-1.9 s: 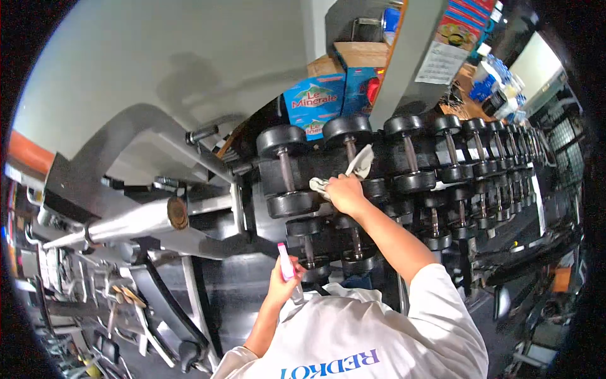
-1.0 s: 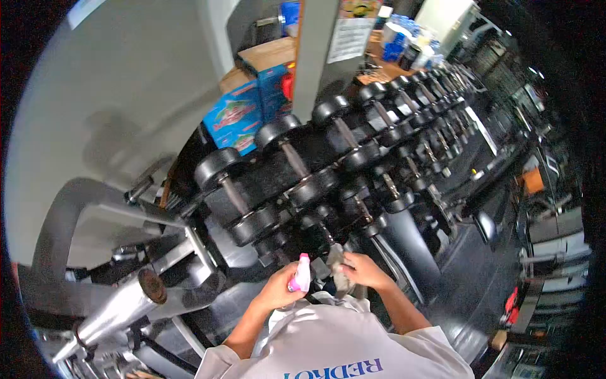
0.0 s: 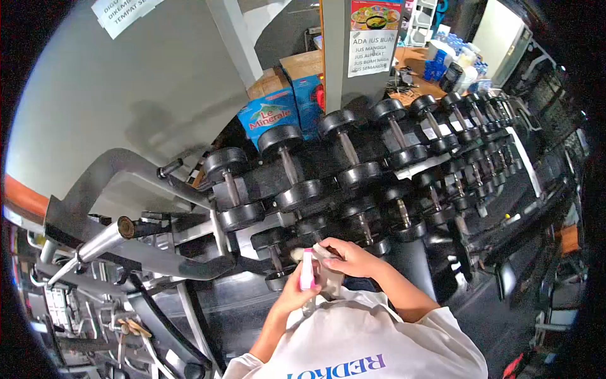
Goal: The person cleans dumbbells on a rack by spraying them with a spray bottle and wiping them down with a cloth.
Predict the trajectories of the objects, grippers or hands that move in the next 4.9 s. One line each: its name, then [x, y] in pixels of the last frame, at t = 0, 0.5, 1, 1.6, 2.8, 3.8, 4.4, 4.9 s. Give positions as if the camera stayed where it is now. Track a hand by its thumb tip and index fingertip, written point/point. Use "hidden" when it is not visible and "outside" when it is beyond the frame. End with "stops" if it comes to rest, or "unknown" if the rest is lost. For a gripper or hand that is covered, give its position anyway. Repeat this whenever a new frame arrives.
clear spray bottle with pink and white nozzle: [308, 280] [329, 290] [303, 295] [290, 250] [349, 172] [355, 204] [364, 194] [364, 194]
off-white cleaning cloth: [324, 265] [343, 266] [340, 254] [381, 244] [403, 183] [393, 115] [317, 126] [332, 111]
left hand: [320, 285]/[316, 260] [338, 285]/[330, 268] [311, 285]/[304, 260] [289, 230]/[296, 219] [357, 156]/[350, 152] [364, 195]/[345, 182] [371, 199]/[354, 174] [370, 200]/[354, 173]
right hand: [325, 262]/[318, 247] [369, 255]/[365, 241] [348, 244]/[336, 241] [382, 244]/[387, 226] [405, 183]/[402, 170] [399, 116]/[398, 106] [316, 134]/[313, 132] [331, 108]/[330, 118]

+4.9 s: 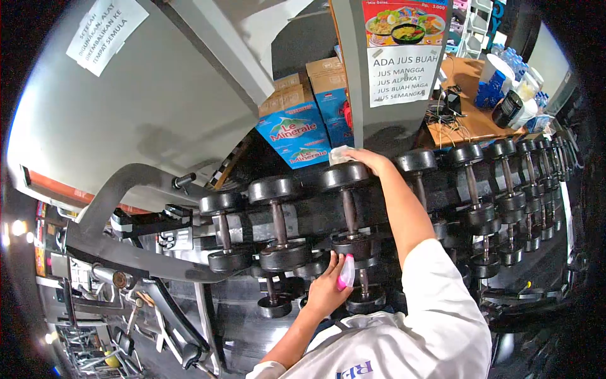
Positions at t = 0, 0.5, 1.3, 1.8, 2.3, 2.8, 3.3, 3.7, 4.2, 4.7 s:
clear spray bottle with pink and white nozzle: [344, 280] [344, 280] [345, 283] [341, 281] [336, 283] [304, 308] [297, 313] [310, 304] [304, 311] [298, 313]
off-white cleaning cloth: [341, 155] [369, 192] [332, 199] [326, 217] [391, 233] [344, 242] [343, 251] [379, 244] [350, 268] [350, 229]
left hand: [349, 287]/[341, 252] [347, 287]/[341, 252] [345, 290]/[340, 255] [342, 287]/[338, 255] [337, 289]/[336, 257] [313, 311]/[312, 287] [305, 315]/[307, 293] [320, 309]/[325, 288] [314, 313]/[316, 294] [306, 315]/[308, 300]
right hand: [338, 154]/[340, 161] [369, 193]/[373, 185] [336, 206]/[337, 203] [329, 221]/[338, 214] [399, 233]/[406, 219] [326, 255]/[324, 248] [348, 268]/[339, 257] [392, 238]/[388, 232] [374, 256]/[362, 250] [348, 230]/[358, 224]

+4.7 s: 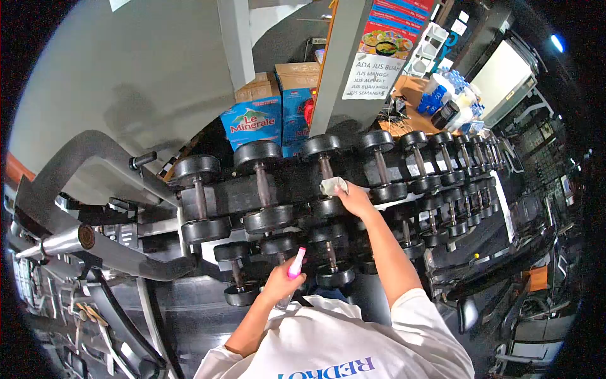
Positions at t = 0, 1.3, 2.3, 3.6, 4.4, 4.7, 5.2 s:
clear spray bottle with pink and white nozzle: [293, 274] [341, 333] [295, 346] [288, 311] [268, 333] [256, 337] [204, 359]
off-white cleaning cloth: [333, 187] [377, 300] [345, 314] [346, 226] [312, 272] [298, 287] [246, 331]
left hand: [303, 273]/[300, 260] [343, 320]/[342, 313] [299, 338]/[298, 333] [293, 303]/[286, 297] [268, 320]/[263, 316] [257, 325]/[253, 319] [206, 355]/[206, 353]
right hand: [335, 185]/[338, 184] [384, 293]/[379, 288] [348, 310]/[345, 299] [359, 213]/[358, 212] [309, 261]/[307, 257] [295, 276]/[297, 267] [244, 324]/[247, 315]

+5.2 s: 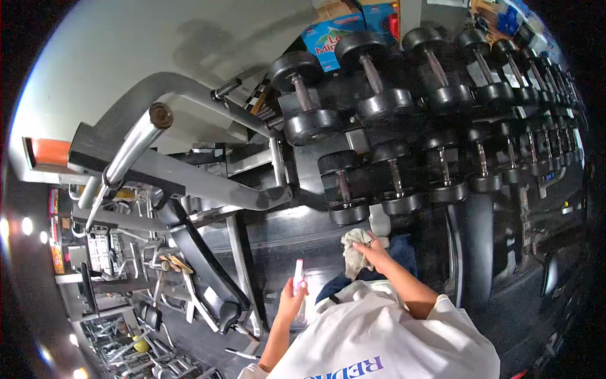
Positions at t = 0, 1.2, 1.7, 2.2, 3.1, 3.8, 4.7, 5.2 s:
clear spray bottle with pink and white nozzle: [300, 289] [341, 234] [341, 247] [337, 237] [341, 234] stops
off-white cleaning cloth: [355, 251] [391, 253] [382, 246] [341, 152] [331, 161] [332, 153] [336, 144] [347, 173]
left hand: [304, 282]/[303, 281] [348, 230]/[342, 223] [349, 244]/[343, 238] [345, 235]/[337, 224] [345, 236]/[338, 219] stops
right hand: [354, 243]/[357, 232] [390, 254]/[394, 245] [381, 245]/[384, 238] [339, 164]/[340, 153] [338, 179]/[331, 170] [329, 156]/[331, 150] [332, 148]/[340, 141] [347, 179]/[351, 168]

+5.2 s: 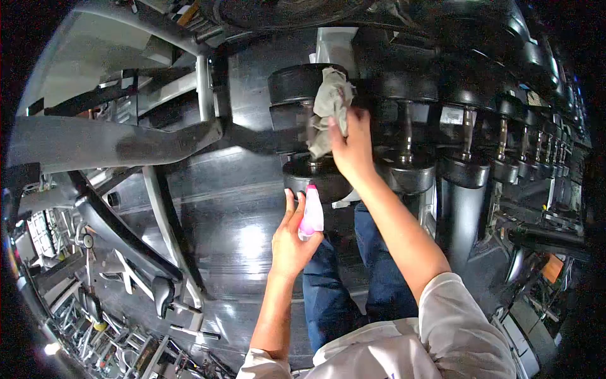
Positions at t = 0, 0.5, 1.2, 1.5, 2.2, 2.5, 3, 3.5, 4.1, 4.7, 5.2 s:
clear spray bottle with pink and white nozzle: [311, 223] [314, 221] [307, 224] [280, 240] [256, 254] [261, 252] [291, 228] [289, 226] [290, 228] [288, 228] [293, 252]
off-white cleaning cloth: [329, 109] [306, 120] [314, 167] [283, 166] [293, 175] [290, 160] [333, 157] [362, 182] [319, 203] [359, 188] [336, 222]
left hand: [317, 228]/[301, 193] [321, 227]/[299, 191] [316, 225]/[291, 192] [288, 228]/[267, 211] [258, 241]/[239, 229] [263, 243]/[247, 230] [304, 227]/[284, 202] [303, 222]/[294, 222] [301, 228]/[287, 196] [300, 226]/[289, 206] [307, 246]/[299, 222]
right hand: [329, 120]/[338, 101] [308, 136]/[305, 119] [321, 176]/[320, 159] [268, 172]/[274, 168] [282, 210]/[283, 201] [274, 191]/[274, 184] [335, 157]/[338, 146] [357, 186]/[357, 177] [322, 180]/[319, 173] [356, 181]/[354, 176] [345, 212]/[332, 210]

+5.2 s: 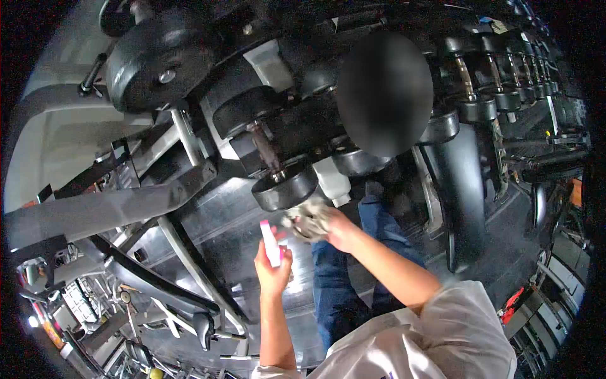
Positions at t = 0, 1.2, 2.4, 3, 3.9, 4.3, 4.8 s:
clear spray bottle with pink and white nozzle: [276, 257] [368, 173] [373, 267] [366, 192] [373, 180] stops
off-white cleaning cloth: [309, 221] [421, 200] [429, 202] [337, 53] [305, 67] [361, 80] [324, 54]
left hand: [286, 249]/[274, 229] [374, 158]/[355, 143] [383, 260]/[370, 246] [375, 185]/[362, 181] [380, 178]/[350, 158] stops
right hand: [312, 209]/[302, 211] [430, 213]/[420, 213] [436, 206]/[434, 186] [344, 81]/[334, 60] [317, 91]/[301, 86] [363, 65]/[358, 68] [285, 66]/[289, 68]

